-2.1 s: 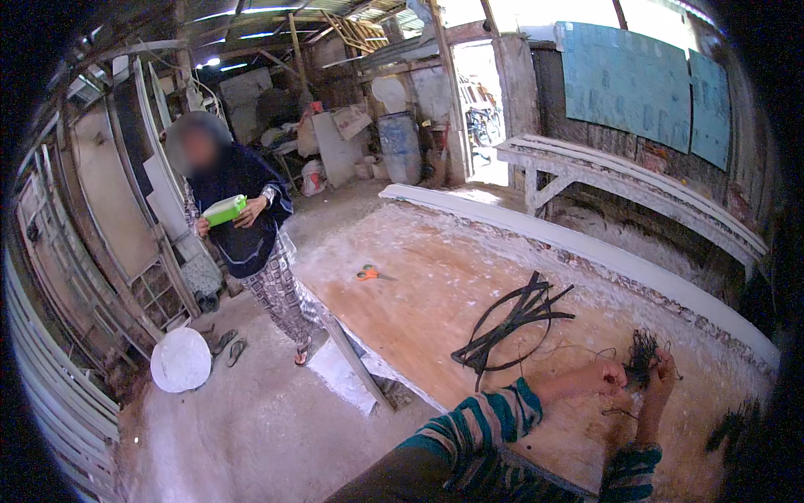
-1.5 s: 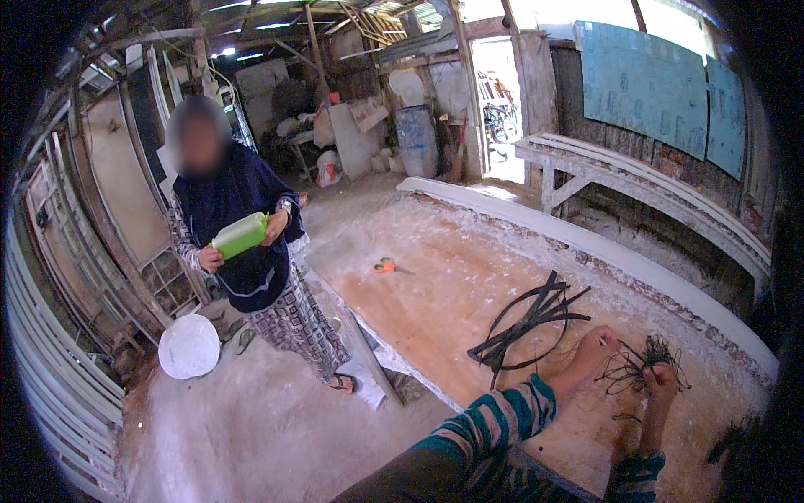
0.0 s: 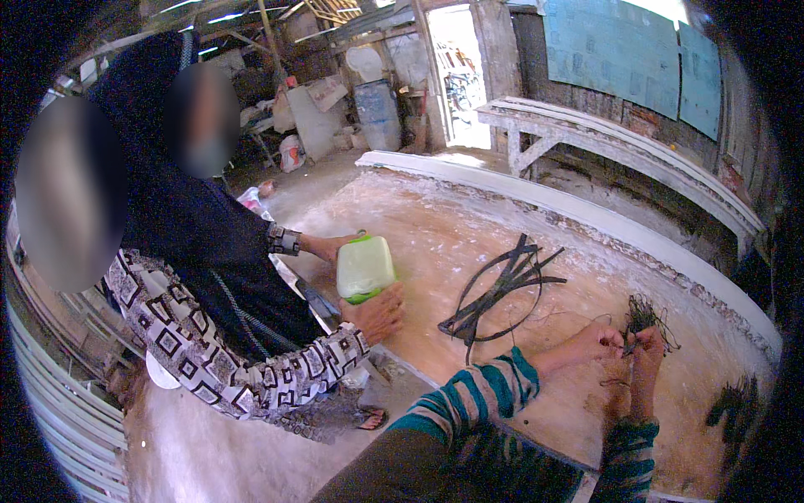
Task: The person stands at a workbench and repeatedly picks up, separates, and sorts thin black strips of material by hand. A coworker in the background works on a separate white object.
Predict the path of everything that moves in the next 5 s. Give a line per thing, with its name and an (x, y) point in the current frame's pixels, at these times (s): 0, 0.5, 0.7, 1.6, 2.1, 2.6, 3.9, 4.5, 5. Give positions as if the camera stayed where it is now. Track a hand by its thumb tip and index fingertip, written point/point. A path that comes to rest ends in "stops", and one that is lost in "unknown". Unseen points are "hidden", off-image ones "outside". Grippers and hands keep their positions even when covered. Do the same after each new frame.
thin black looped string: (626, 345) (612, 340) (605, 335) (610, 341) (623, 345) (606, 333) (625, 345) (626, 348) (597, 332)
left hand: (618, 353)/(616, 351) (604, 326)/(595, 327) (592, 302)/(588, 304) (603, 321)/(601, 321) (621, 377)/(611, 375) (593, 306)/(589, 303) (618, 371)/(616, 368) (624, 363)/(613, 361) (591, 302)/(586, 301)
right hand: (636, 335)/(643, 342) (637, 340)/(638, 338) (622, 341)/(623, 340) (614, 344)/(620, 345) (641, 334)/(644, 337) (625, 338)/(628, 333) (641, 330)/(646, 337) (645, 329)/(642, 325) (604, 349)/(602, 352)

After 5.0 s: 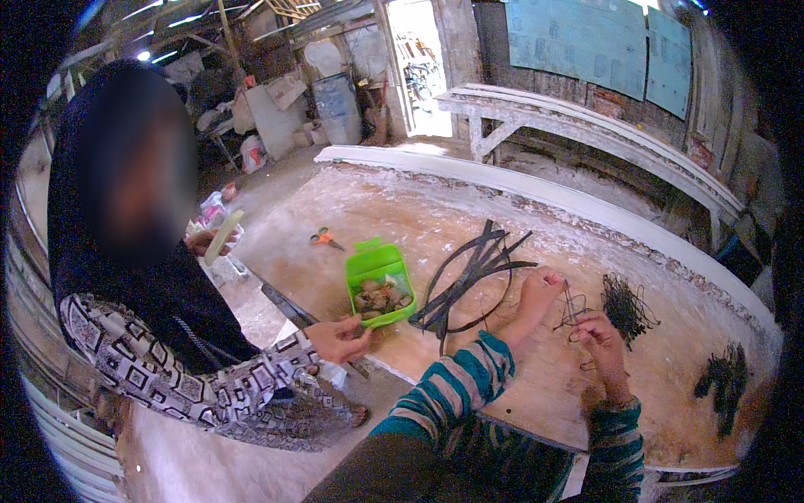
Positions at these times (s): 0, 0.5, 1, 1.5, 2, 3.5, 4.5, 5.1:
thin black looped string: (573, 314) (580, 319) (595, 323) (593, 317) (583, 317) (586, 323) (593, 315) (601, 321)
left hand: (563, 284)/(558, 283) (581, 303)/(575, 306) (596, 329)/(592, 331) (606, 357)/(600, 361) (574, 291)/(570, 294) (587, 316)/(586, 312) (598, 350)/(596, 351) (592, 340)/(591, 339)
right hand: (581, 332)/(580, 335) (580, 337)/(585, 338) (603, 318)/(611, 323) (620, 307)/(621, 303) (605, 318)/(606, 318) (598, 317)/(604, 323) (615, 312)/(619, 314) (620, 306)/(620, 305)

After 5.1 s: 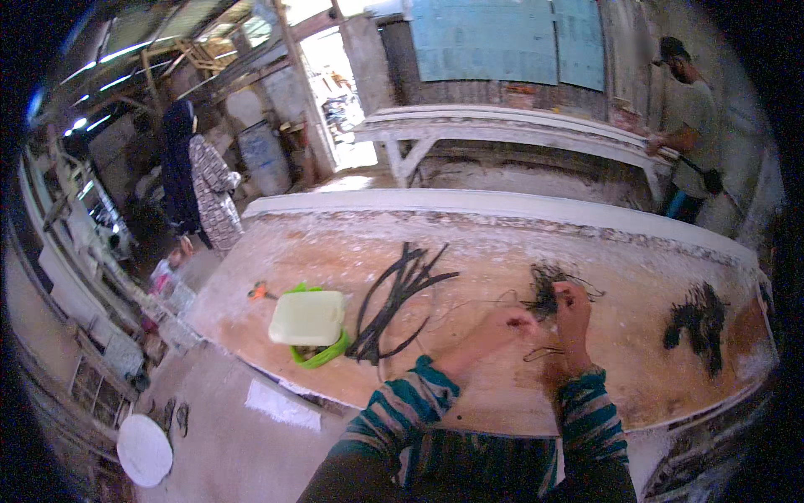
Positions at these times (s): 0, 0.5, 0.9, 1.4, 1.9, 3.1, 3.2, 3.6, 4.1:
thin black looped string: (538, 309) (509, 312) (514, 311) (500, 312) (520, 311) (511, 312) (513, 314) (509, 318) (513, 325)
flat black plastic strip: hidden hidden hidden hidden hidden (455, 267) (471, 263) (504, 298) (512, 304)
left hand: (531, 330)/(531, 330) (485, 285)/(483, 284) (482, 282)/(486, 282) (475, 282)/(476, 282) (484, 306)/(485, 294) (455, 280)/(451, 283) (469, 270)/(466, 275) (493, 283)/(490, 285) (506, 297)/(503, 293)
right hand: (556, 290)/(556, 288) (534, 305)/(536, 306) (535, 305)/(538, 308) (509, 327)/(510, 329) (565, 287)/(569, 286) (534, 304)/(537, 300) (530, 304)/(531, 300) (516, 318)/(509, 312) (520, 312)/(519, 307)

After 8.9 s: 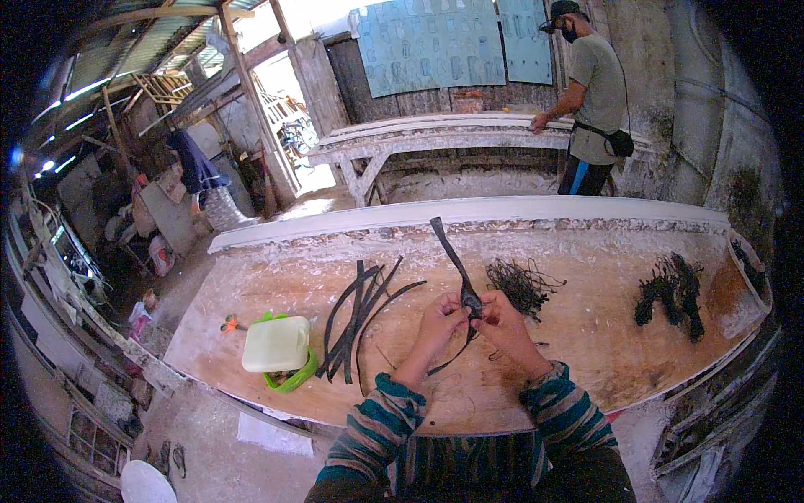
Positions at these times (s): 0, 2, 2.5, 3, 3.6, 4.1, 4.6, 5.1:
flat black plastic strip: (470, 302) (465, 305) (466, 299) (471, 306) (466, 307) (455, 314) (466, 330) (479, 333)
left hand: (467, 311)/(469, 302) (464, 315)/(460, 299) (476, 321)/(469, 300) (469, 315)/(466, 307) (460, 301)/(461, 300) (453, 297)/(449, 309) (468, 307)/(462, 319) (472, 306)/(470, 317)
right hand: (475, 321)/(479, 304) (482, 325)/(483, 304) (483, 319)/(484, 300) (484, 317)/(487, 296) (478, 326)/(481, 299) (471, 360)/(461, 329) (471, 326)/(476, 307) (482, 312)/(485, 319)

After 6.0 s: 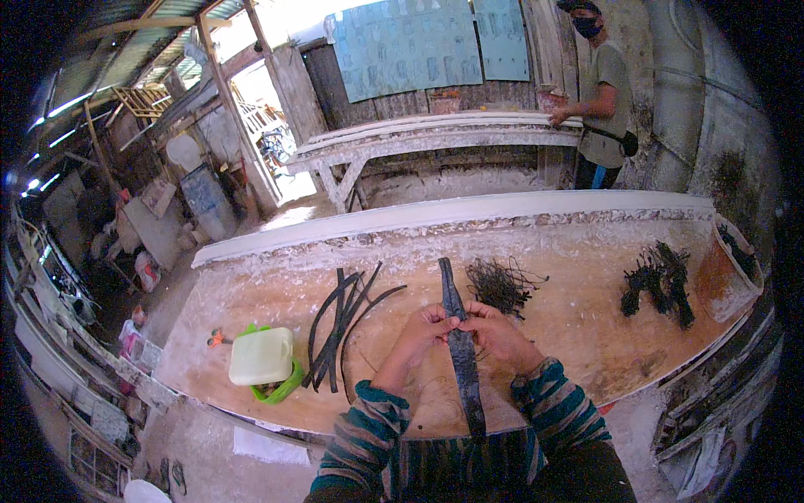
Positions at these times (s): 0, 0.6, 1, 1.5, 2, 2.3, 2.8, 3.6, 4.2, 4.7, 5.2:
flat black plastic strip: (461, 346) (457, 346) (459, 345) (460, 350) (464, 352) (461, 350) (443, 334) (454, 320) stops
left hand: (456, 318)/(452, 321) (455, 318)/(449, 321) (459, 320)/(451, 322) (453, 319)/(455, 311) (454, 316)/(455, 312) (453, 315)/(450, 314) (431, 300)/(428, 302) (450, 312)/(448, 316) (453, 313)/(446, 315) (452, 315)/(442, 318) (457, 315)/(456, 314)
right hand: (459, 322)/(455, 316) (460, 325)/(455, 318) (461, 328)/(459, 318) (459, 321)/(457, 315) (462, 320)/(463, 316) (460, 320)/(462, 317) (449, 341)/(450, 340) (462, 317)/(461, 320) stops

